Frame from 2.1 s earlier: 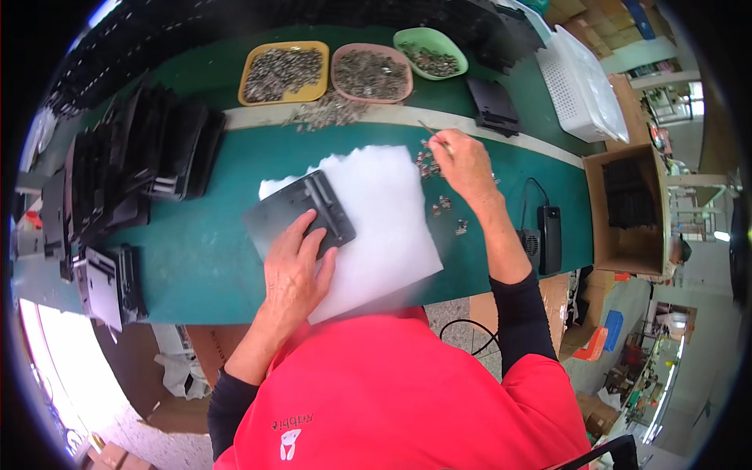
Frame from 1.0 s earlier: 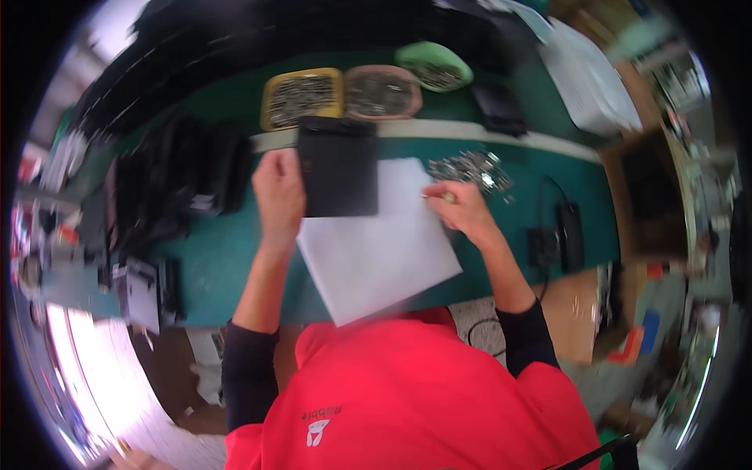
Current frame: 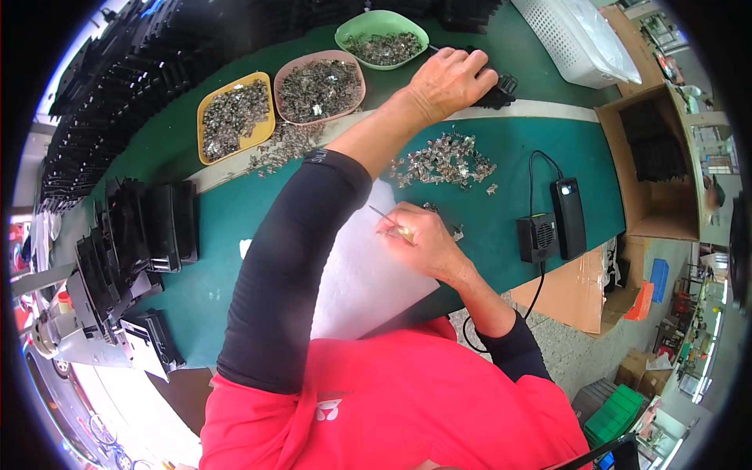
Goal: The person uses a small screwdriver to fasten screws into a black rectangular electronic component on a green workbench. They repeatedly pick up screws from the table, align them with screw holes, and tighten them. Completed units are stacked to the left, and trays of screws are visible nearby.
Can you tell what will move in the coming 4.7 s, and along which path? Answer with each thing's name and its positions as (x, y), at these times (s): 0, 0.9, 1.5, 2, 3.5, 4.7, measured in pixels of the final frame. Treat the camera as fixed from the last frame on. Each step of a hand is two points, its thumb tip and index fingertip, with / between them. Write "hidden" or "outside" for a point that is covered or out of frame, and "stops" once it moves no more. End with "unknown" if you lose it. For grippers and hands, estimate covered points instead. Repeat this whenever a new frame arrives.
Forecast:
black rectangular plastic panel: (145, 348) (145, 348) (145, 348) (140, 340) (357, 277) (361, 277)
small screwdriver: (398, 228) (396, 231) (397, 224) (402, 205) (383, 207) (393, 231)
left hand: (471, 87)/(484, 77) (459, 101)/(472, 63) (373, 124)/(385, 106) (151, 341)/(134, 347) (362, 289)/(324, 246) (371, 270)/(340, 228)
right hand: (388, 236)/(382, 228) (387, 240)/(382, 232) (392, 233)/(388, 228) (388, 216)/(390, 210) (369, 222)/(380, 223) (393, 238)/(385, 225)

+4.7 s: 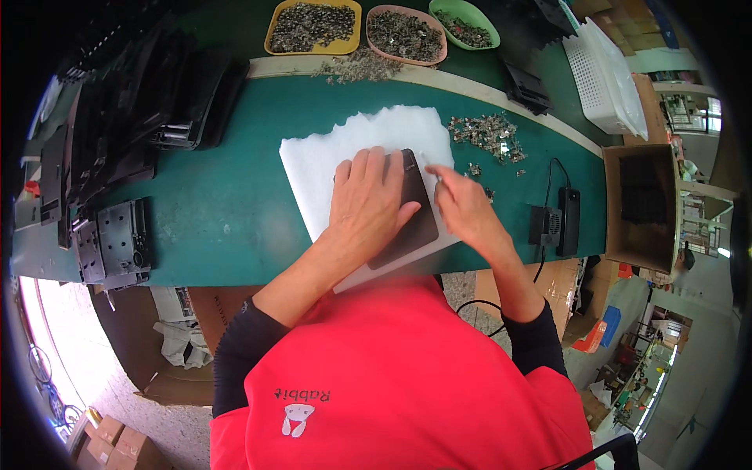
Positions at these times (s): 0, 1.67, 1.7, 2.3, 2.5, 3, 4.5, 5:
black rectangular plastic panel: (397, 211) (400, 220) (399, 219) (402, 220) (399, 221) (409, 222) (392, 192) (390, 194)
small screwdriver: (437, 177) (409, 174) (409, 173) (409, 176) (406, 171) hidden (374, 172) (374, 174)
left hand: (408, 208)/(397, 155) (396, 197)/(379, 163) (397, 197)/(379, 163) (398, 195)/(380, 169) (397, 191)/(381, 178) (397, 187)/(385, 176) (361, 187)/(342, 169) (363, 187)/(344, 167)
right hand: (437, 183)/(429, 171) (426, 189)/(413, 168) (425, 189)/(412, 168) (423, 197)/(412, 169) (417, 197)/(413, 165) (409, 179)/(415, 182) (392, 205)/(381, 166) (392, 200)/(384, 168)

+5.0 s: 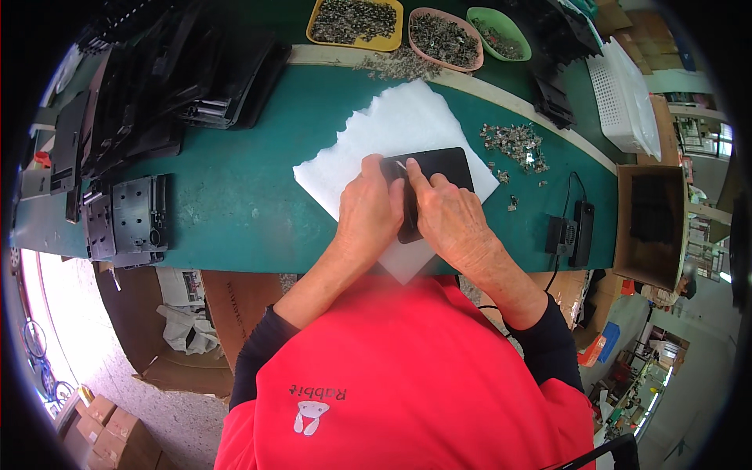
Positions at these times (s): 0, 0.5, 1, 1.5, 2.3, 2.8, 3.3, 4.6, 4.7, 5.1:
black rectangular plastic panel: (423, 192) (419, 190) (413, 192) (418, 194) (420, 191) (424, 193) (427, 197) (433, 200) (414, 191) (414, 178)
small screwdriver: (408, 170) (407, 170) (405, 169) (404, 169) (401, 169) (399, 166) (398, 163) (511, 124) (516, 131) (513, 136)
left hand: (397, 182)/(378, 161) (399, 184)/(382, 163) (401, 184)/(385, 164) (392, 176)/(376, 157) (395, 179)/(377, 158) (403, 190)/(401, 164) (387, 174)/(372, 156) (393, 154)/(399, 145) (401, 149)/(409, 138) (416, 131)/(423, 122)
right hand: (423, 198)/(418, 166) (423, 197)/(416, 165) (420, 183)/(416, 169) (417, 186)/(421, 181) (412, 190)/(419, 180) (408, 197)/(403, 181) (413, 181)/(417, 181) (494, 127)/(494, 126) (494, 126)/(493, 129) (488, 140)/(489, 140)

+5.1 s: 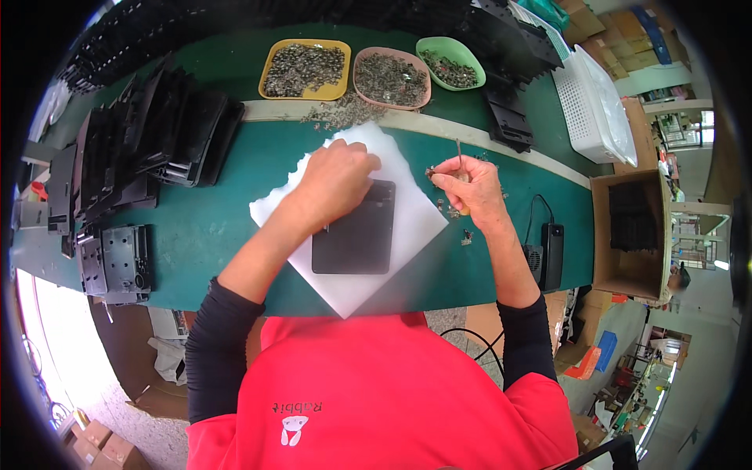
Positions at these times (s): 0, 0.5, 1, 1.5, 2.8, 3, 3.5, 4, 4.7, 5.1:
black rectangular plastic panel: (353, 228) (350, 229) (350, 229) (350, 229) (327, 261) (323, 264) (314, 255) (313, 239) stops
small screwdriver: (462, 170) (454, 166) (430, 164) (400, 171) (385, 163) (380, 189) (369, 219) (361, 222) (349, 219) (362, 216)
white foam sheet: (349, 217) (349, 217) (349, 217) (349, 217) (336, 245) stops
small metal clip: (430, 172) hidden hidden hidden (353, 161) (353, 187) hidden hidden hidden hidden
left hand: (363, 177)/(370, 168) (346, 117)/(343, 116) (331, 122)/(334, 116) (332, 120)/(327, 120) (324, 230)/(304, 207) (329, 230)/(304, 203) (323, 213)/(320, 191) (330, 198)/(335, 182) stops
right hand: (436, 178)/(438, 177) (448, 171)/(450, 167) (416, 166)/(419, 157) (393, 176)/(401, 168) (358, 169)/(353, 167) (362, 196)/(357, 188) (372, 218)/(370, 212) (379, 215)/(375, 215) (370, 206)/(373, 208) (364, 216)/(370, 208)

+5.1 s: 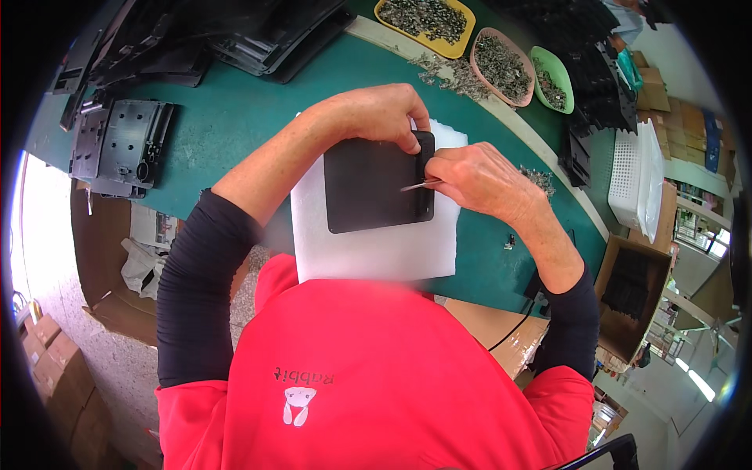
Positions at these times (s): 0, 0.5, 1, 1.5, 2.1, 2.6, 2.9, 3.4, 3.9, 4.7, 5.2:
black rectangular plastic panel: (378, 183) (376, 179) (369, 185) (363, 178) (378, 196) (378, 201) (379, 200) (378, 203) (384, 201) (377, 199) (377, 199)
small screwdriver: (432, 182) (453, 157) (438, 157) (427, 158) (436, 188) (421, 180) (418, 177) (427, 175) (437, 172) hidden hidden
left hand: (410, 151)/(417, 139) (409, 149)/(418, 136) (412, 160)/(398, 139) (384, 157)/(375, 124) (404, 157)/(386, 123) (395, 162)/(385, 123) (396, 161)/(382, 122) (396, 162)/(381, 125) (394, 158)/(385, 119) (412, 46)/(416, 46) (400, 29)/(406, 30)
right hand: (435, 184)/(444, 178) (430, 178)/(443, 173) (411, 179)/(415, 171) (421, 171)/(417, 162) (444, 205)/(434, 181) (438, 204)/(425, 176) (432, 207)/(423, 174) (426, 207)/(423, 191) (433, 187)/(435, 179) (400, 179)/(409, 178) (392, 171)/(402, 174)

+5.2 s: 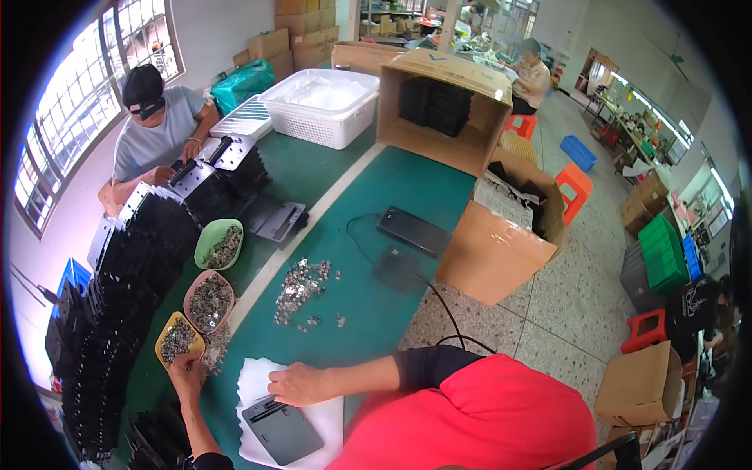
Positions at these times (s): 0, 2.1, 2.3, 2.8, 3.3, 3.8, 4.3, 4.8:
black rectangular plastic panel: (282, 429) (282, 429) (282, 429) (282, 429) (288, 425) (291, 427) stops
small screwdriver: hidden (259, 379) (278, 407) (287, 417) (277, 388) (284, 399) (287, 399) (278, 388)
left hand: (193, 360)/(193, 356) (252, 413)/(249, 410) (274, 427)/(268, 423) (284, 436)/(285, 435) (257, 427)/(257, 428) (258, 425)/(255, 426) (260, 421)/(255, 424) (262, 419)/(260, 421)
right hand: (279, 401)/(284, 392) (262, 390)/(269, 395) (271, 413)/(281, 417) (290, 430)/(295, 429) (282, 395)/(281, 388) (285, 403)/(286, 398) (286, 403)/(288, 398) (286, 391)/(282, 389)

